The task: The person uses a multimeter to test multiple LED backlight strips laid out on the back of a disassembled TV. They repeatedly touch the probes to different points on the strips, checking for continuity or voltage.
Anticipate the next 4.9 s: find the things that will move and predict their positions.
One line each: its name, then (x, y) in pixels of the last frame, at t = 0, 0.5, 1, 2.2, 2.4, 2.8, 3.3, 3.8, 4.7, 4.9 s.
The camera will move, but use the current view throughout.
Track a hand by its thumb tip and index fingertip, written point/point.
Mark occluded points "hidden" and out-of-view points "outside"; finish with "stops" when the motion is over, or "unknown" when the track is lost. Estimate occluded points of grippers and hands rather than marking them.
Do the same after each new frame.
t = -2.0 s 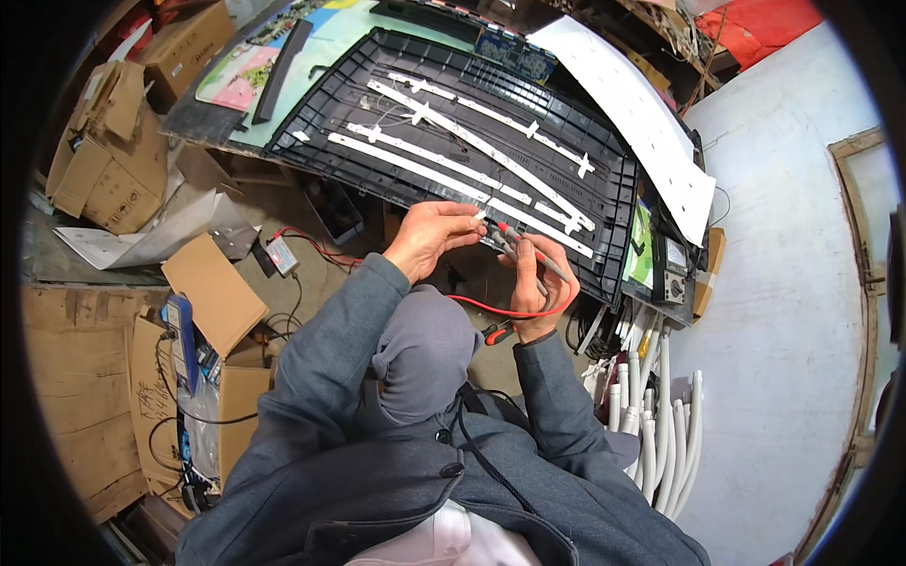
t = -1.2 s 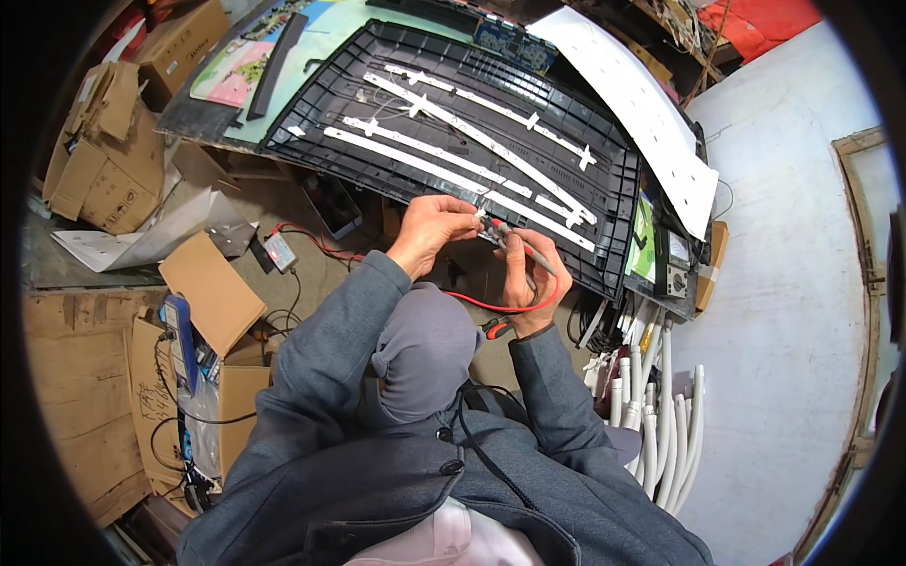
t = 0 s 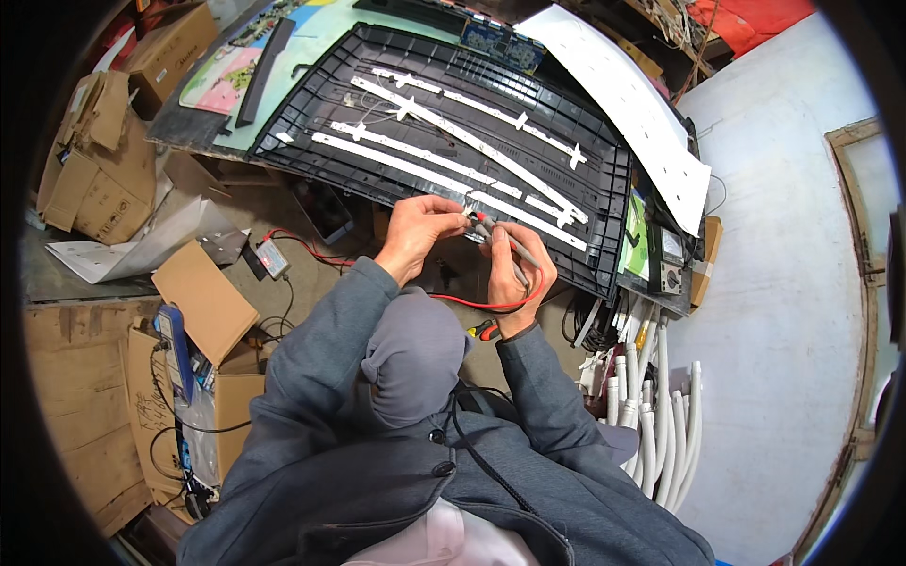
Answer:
red-tipped test probe: (511, 241) (511, 240) (508, 240) (492, 241) (486, 239) (486, 235) (477, 229) (483, 222) (493, 232) (492, 229)
black-tipped test probe: (504, 253) (504, 253) (502, 250) (485, 243) (479, 244) (480, 241) (470, 237) (478, 231) (479, 239) (480, 239)
small white wire connector: (469, 212) (469, 212) (468, 211) (466, 202) (466, 201) (463, 197) (457, 193) stops
left hand: (462, 216)/(461, 211) (460, 217)/(461, 211) (460, 217)/(461, 209) (456, 206)/(456, 202) (456, 204)/(457, 200) (454, 204)/(459, 183) (449, 201)/(450, 178) stops
right hand: (497, 232)/(498, 228) (498, 232)/(497, 229) (492, 234)/(498, 226) (479, 230)/(485, 222) (473, 231)/(481, 221) (475, 227)/(480, 216) (463, 231)/(468, 213) (471, 223)/(479, 207) (476, 219)/(472, 206) (477, 217)/(473, 205)

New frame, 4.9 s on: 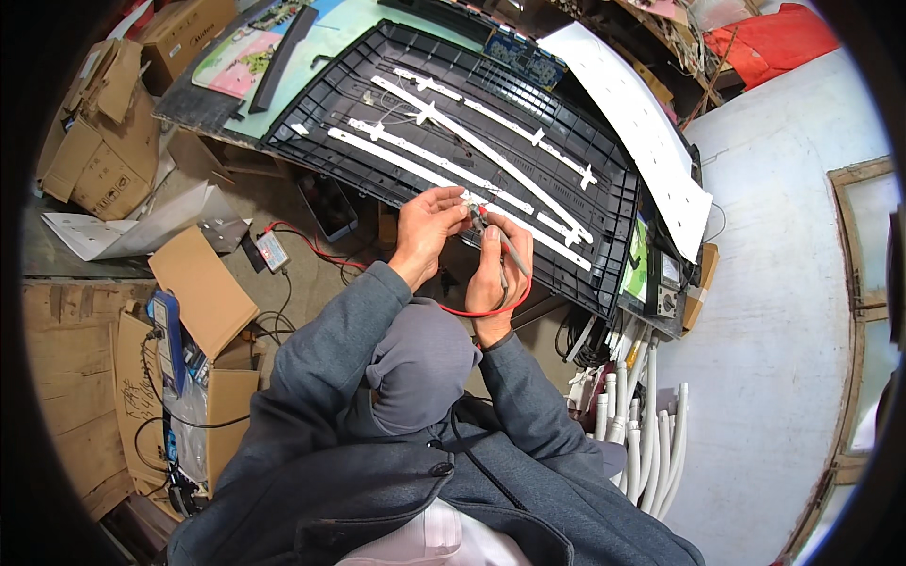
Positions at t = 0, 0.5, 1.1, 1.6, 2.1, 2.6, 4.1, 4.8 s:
red-tipped test probe: (507, 243) (506, 243) (507, 243) (508, 244) (507, 241) (523, 228) (522, 229) (519, 240)
black-tipped test probe: (494, 252) (495, 250) (498, 252) (498, 252) (497, 248) (516, 239) (517, 239) (510, 248)
small white wire connector: (470, 200) (471, 201) (472, 203) (472, 205) (468, 200) (487, 200) (490, 200) (481, 204)
left hand: (465, 206)/(462, 191) (465, 206)/(464, 194) (464, 206)/(466, 197) (464, 207)/(466, 198) (463, 205)/(464, 192) (480, 206)/(482, 196) (482, 206)/(484, 196) (475, 210)/(476, 198)
right hand: (494, 231)/(490, 218) (494, 230)/(490, 217) (495, 231)/(491, 216) (497, 232)/(491, 219) (498, 230)/(492, 215) (517, 226)/(513, 213) (519, 227)/(514, 212) (508, 232)/(504, 219)

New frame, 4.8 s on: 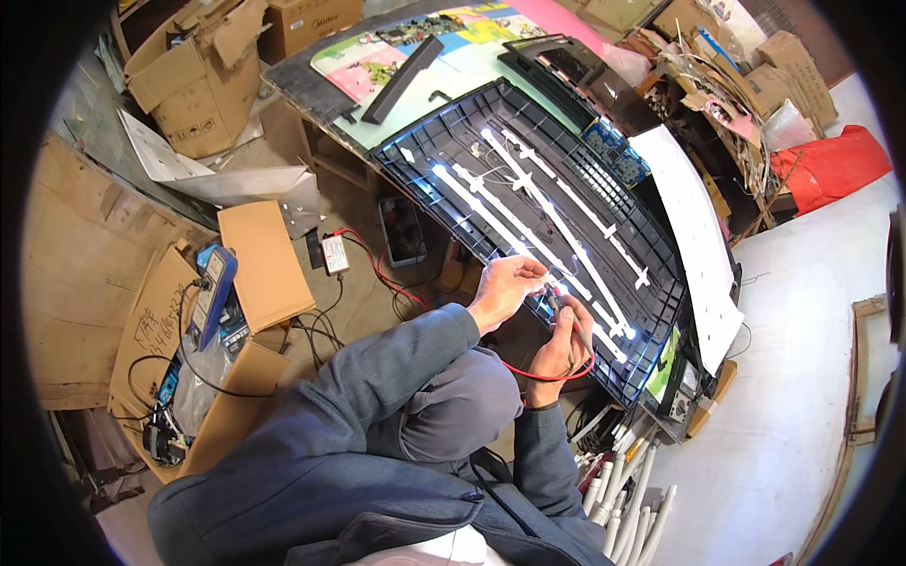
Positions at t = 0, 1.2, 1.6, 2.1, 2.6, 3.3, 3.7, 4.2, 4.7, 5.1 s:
red-tipped test probe: (576, 320) (569, 319) (568, 324) (569, 329) (561, 324) stops
black-tipped test probe: (566, 325) (558, 324) (558, 328) (560, 332) (551, 329) stops
small white wire connector: (549, 279) (544, 278) (542, 278) (541, 284) (533, 278) (525, 281) (536, 285) stops
left hand: (542, 282)/(546, 272) (536, 282)/(539, 272) (535, 281)/(538, 272) (530, 280)/(533, 270) (526, 279)/(529, 268) (521, 283)/(524, 272) (528, 288)/(531, 278) stops
right hand: (569, 310)/(568, 298) (561, 313)/(559, 299) (559, 314)/(556, 299) (558, 312)/(554, 298) (555, 314)/(555, 300) (549, 319)/(551, 305) stops

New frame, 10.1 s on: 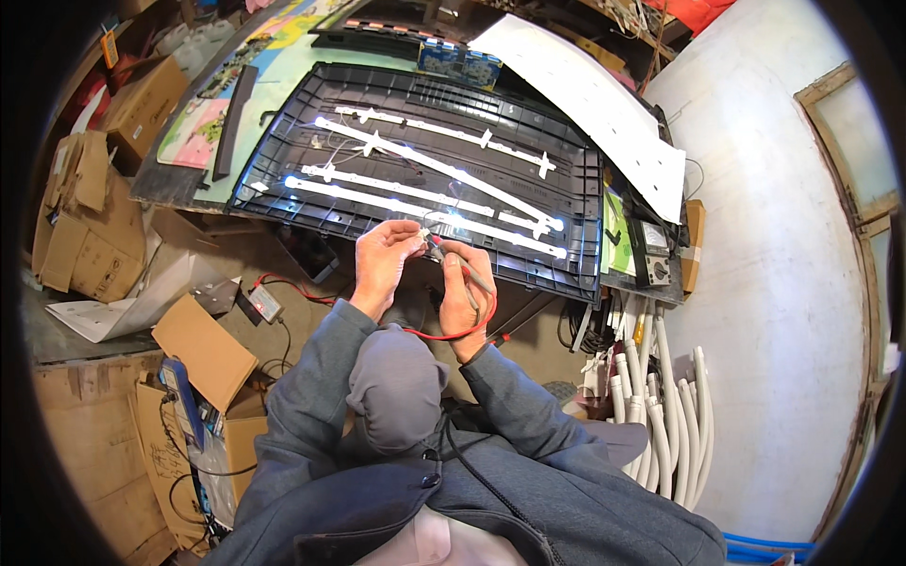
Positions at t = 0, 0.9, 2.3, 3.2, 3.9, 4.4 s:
red-tipped test probe: (463, 265) (464, 265) (480, 258) (476, 259) (486, 277) (468, 277)
black-tipped test probe: (456, 275) (457, 275) (474, 269) (468, 268) (483, 286) (466, 286)
right hand: (450, 258)/(444, 244) (450, 258)/(445, 244) (470, 251)/(463, 239) (465, 251)/(458, 241) (472, 275)/(479, 257) (460, 276)/(464, 261)

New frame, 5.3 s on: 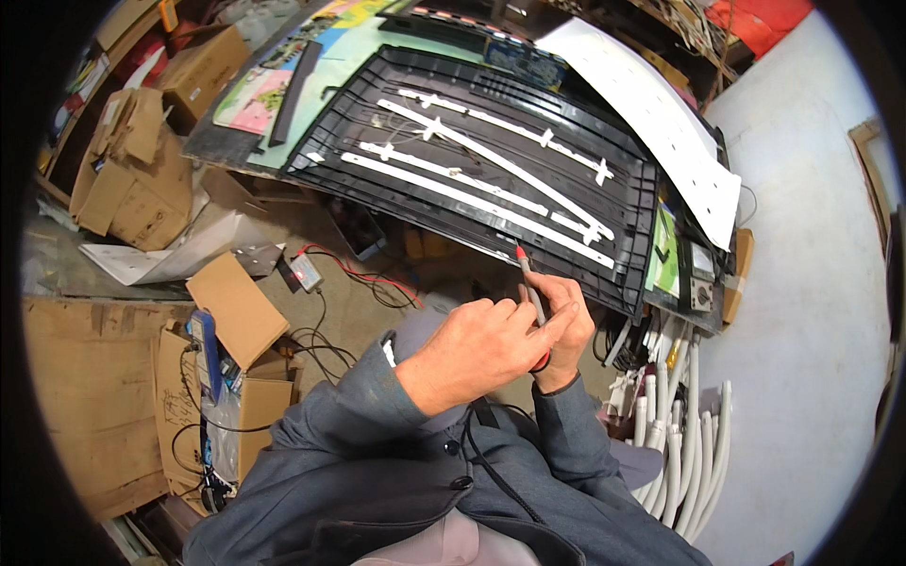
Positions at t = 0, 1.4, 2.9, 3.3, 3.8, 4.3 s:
red-tipped test probe: (531, 284) (514, 271) (548, 275) (557, 260) (570, 269) (491, 244)
black-tipped test probe: (524, 296) (529, 289) (573, 285) (600, 291) (612, 287) (561, 269)
left hand: (518, 338)/(561, 299) (531, 326)/(558, 300) (558, 331)/(580, 301) (563, 317)/(581, 283) (558, 314)/(582, 286) (501, 266)/(503, 249)
right hand: (517, 296)/(528, 271) (621, 352)/(628, 332) (584, 316)/(592, 279) (593, 276)/(601, 270) (603, 282)/(608, 259) (556, 270)/(563, 250)

